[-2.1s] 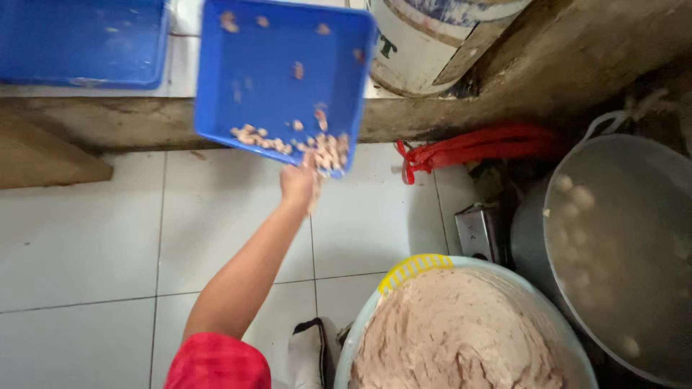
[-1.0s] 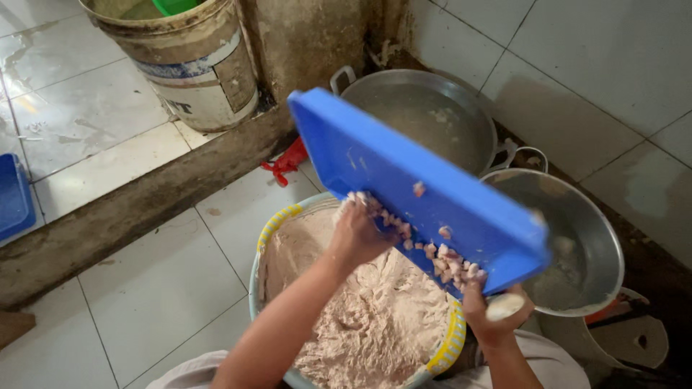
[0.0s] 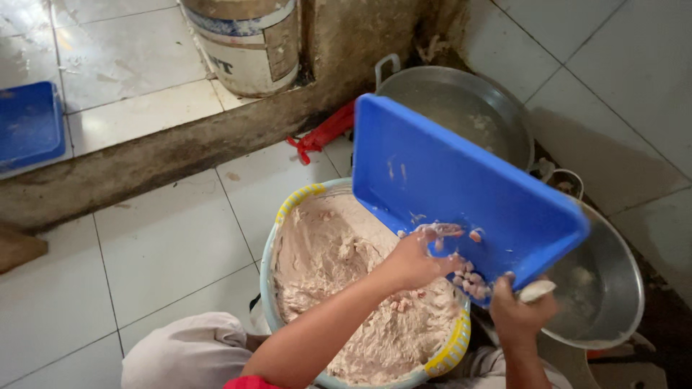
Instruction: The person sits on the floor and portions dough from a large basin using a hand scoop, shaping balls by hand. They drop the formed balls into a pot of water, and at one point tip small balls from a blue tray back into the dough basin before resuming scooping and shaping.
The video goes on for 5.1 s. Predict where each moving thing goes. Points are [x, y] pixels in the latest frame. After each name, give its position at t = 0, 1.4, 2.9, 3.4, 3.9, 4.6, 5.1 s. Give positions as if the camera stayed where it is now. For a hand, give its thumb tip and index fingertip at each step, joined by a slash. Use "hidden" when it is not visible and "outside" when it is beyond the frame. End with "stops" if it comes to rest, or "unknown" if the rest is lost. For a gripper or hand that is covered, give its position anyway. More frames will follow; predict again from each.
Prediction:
blue plastic tray: [460, 200] [412, 197] [457, 177] [224, 129] [2, 105] [85, 125] hidden
black-handled scoop: [532, 292] [497, 311] [526, 286] hidden hidden [518, 347] [561, 300]
pile of small pink pieces: [465, 276] [455, 271] hidden hidden hidden [405, 292] [405, 292]
left hand: [457, 256]/[452, 229] [458, 293]/[454, 283] [426, 288]/[416, 287] [252, 198]/[258, 205] [67, 126]/[56, 145] [346, 302]/[337, 279] [392, 360]/[374, 349]
right hand: [508, 275]/[514, 273] [487, 270]/[491, 274] [482, 274]/[496, 266] [428, 215]/[434, 217] unknown

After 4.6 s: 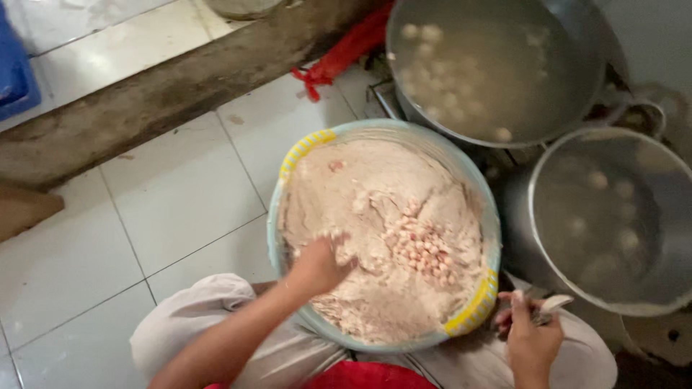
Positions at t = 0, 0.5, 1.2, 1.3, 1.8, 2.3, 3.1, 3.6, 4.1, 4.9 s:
black-handled scoop: [547, 308] [610, 261] [582, 258] [558, 266] [463, 307] [472, 310] [509, 296] [453, 331] [566, 250] [460, 305]
dough ball: hidden hidden hidden hidden [425, 307] [460, 302] hidden hidden hidden hidden
dough ball: hidden hidden hidden hidden hidden hidden [427, 307] [438, 319] [555, 238] hidden
left hand: [356, 261]/[347, 236] [406, 316]/[388, 303] [437, 311]/[417, 301] [439, 301]/[423, 298] [442, 314]/[433, 298] [427, 324]/[413, 305] [447, 309]/[437, 304] [440, 336]/[424, 317] [430, 316]/[411, 299] [446, 312]/[439, 298]
right hand: [519, 294]/[513, 301] [601, 271]/[608, 269] [575, 272]/[589, 264] [555, 282]/[567, 272] [472, 328]/[469, 304] [485, 322]/[473, 296] [515, 317]/[515, 301] [458, 346]/[449, 316] [562, 264]/[567, 239] [466, 327]/[466, 298]

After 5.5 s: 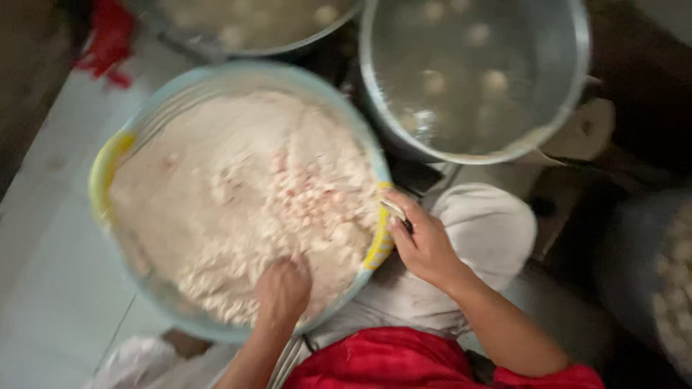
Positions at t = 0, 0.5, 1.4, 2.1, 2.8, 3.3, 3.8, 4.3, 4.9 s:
black-handled scoop: [396, 212] [460, 184] [385, 211] [428, 157] [466, 107] [412, 185] [373, 246] [464, 97] [435, 150]
dough ball: hidden hidden [341, 245] [413, 150] hidden hidden hidden hidden hidden
dough ball: hidden hidden hidden hidden hidden [337, 235] [355, 244] [447, 91] hidden
left hand: [300, 255]/[294, 270] [311, 252]/[306, 252] [361, 240]/[341, 233] [359, 257]/[342, 248] [362, 238]/[352, 236] [357, 227]/[356, 227] [377, 254]/[358, 240] [364, 237]/[353, 236] [364, 236]/[355, 224]
right hand: [392, 223]/[387, 196] [450, 178]/[452, 172] [410, 215]/[398, 193] [437, 170]/[423, 140] [480, 126]/[482, 106] [432, 197]/[423, 183] [384, 258]/[358, 222] [465, 112]/[461, 80] [444, 170]/[447, 152]

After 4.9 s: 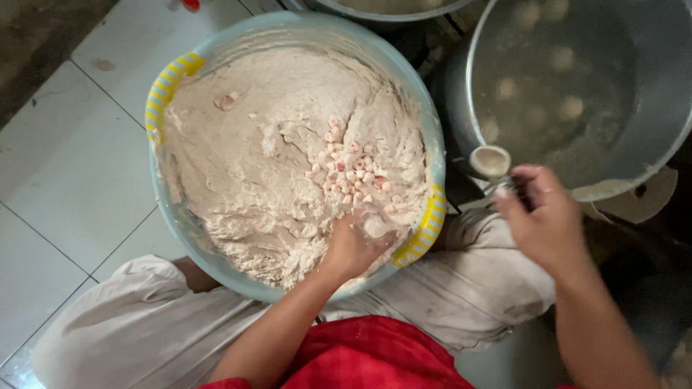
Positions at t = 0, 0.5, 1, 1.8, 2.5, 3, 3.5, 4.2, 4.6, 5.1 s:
black-handled scoop: [495, 170] [408, 225] [423, 226] [530, 131] [402, 244] [532, 125] [472, 183] [436, 221] [537, 132] [440, 220]
dough ball: [375, 226] [380, 233] [407, 217] hidden hidden hidden hidden hidden hidden hidden
dough ball: hidden hidden hidden hidden [385, 238] [510, 124] [510, 124] hidden hidden hidden
dough ball: hidden hidden hidden hidden hidden hidden [373, 228] [420, 213] hidden hidden
left hand: [393, 233]/[387, 218] [398, 236]/[383, 222] [383, 250]/[366, 236] [385, 236]/[378, 231] [395, 250]/[381, 232] [395, 241]/[380, 230] [391, 234]/[380, 223] [384, 246]/[378, 234] [408, 254]/[404, 240] [398, 239]/[386, 230]
right hand: [499, 192]/[508, 175] [424, 247]/[416, 211] [432, 240]/[415, 210] [531, 152]/[541, 127] [411, 259]/[399, 227] [534, 138]/[538, 106] [480, 207]/[481, 187] [447, 230]/[434, 204] [535, 142]/[539, 110] [458, 231]/[448, 219]

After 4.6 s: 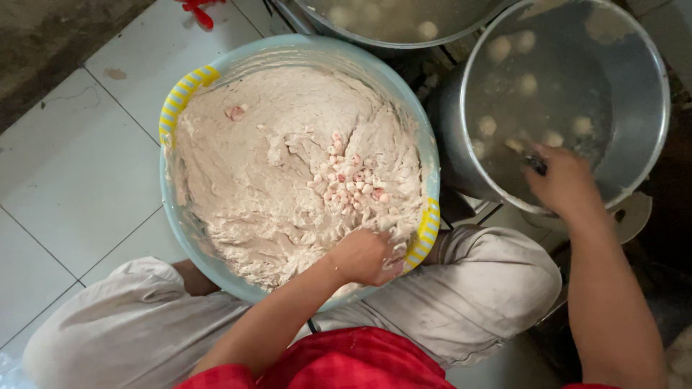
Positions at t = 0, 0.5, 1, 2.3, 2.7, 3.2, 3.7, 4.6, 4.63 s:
black-handled scoop: [524, 156] [434, 234] [407, 259] [398, 255] [521, 146] [536, 147] [537, 163] [390, 255] [389, 256]
dough ball: hidden [377, 249] [391, 251] hidden hidden hidden hidden hidden hidden
dough ball: hidden hidden hidden [381, 247] [508, 133] hidden hidden hidden hidden
left hand: [403, 266]/[400, 253] [393, 251]/[382, 243] [386, 260]/[369, 250] [377, 257]/[367, 242] [305, 235]/[290, 235] [333, 255]/[319, 244] [366, 242]/[359, 239] [383, 258]/[368, 244] [382, 260]/[366, 245]
right hand: [523, 165]/[527, 135] [452, 245]/[442, 233] [422, 267]/[404, 237] [411, 263]/[396, 236] [515, 164]/[523, 132] [536, 154]/[547, 153] [538, 177]/[550, 161] [395, 263]/[388, 237] [395, 265]/[385, 240]

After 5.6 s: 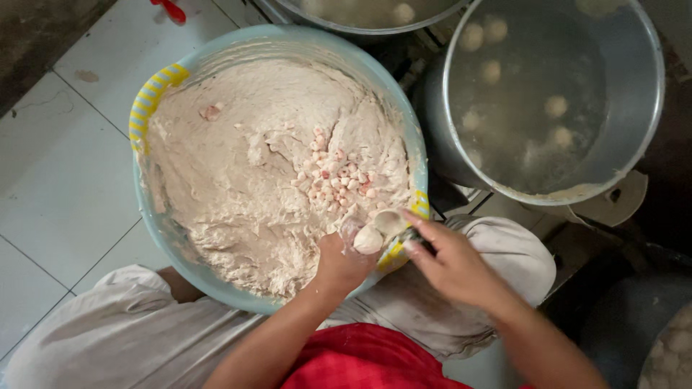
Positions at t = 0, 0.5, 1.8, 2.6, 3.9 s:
black-handled scoop: [397, 228] [457, 193] [388, 242] [515, 141] [393, 253]
dough ball: [368, 240] [441, 182] hidden hidden hidden
left hand: [382, 238]/[370, 233] [338, 248]/[320, 251] [380, 250]/[366, 239] [385, 244]/[374, 240] [387, 253]/[374, 238]
right hand: [413, 248]/[407, 212] [463, 202]/[454, 175] [395, 260]/[389, 224] [510, 152]/[520, 120] [403, 262]/[387, 237]

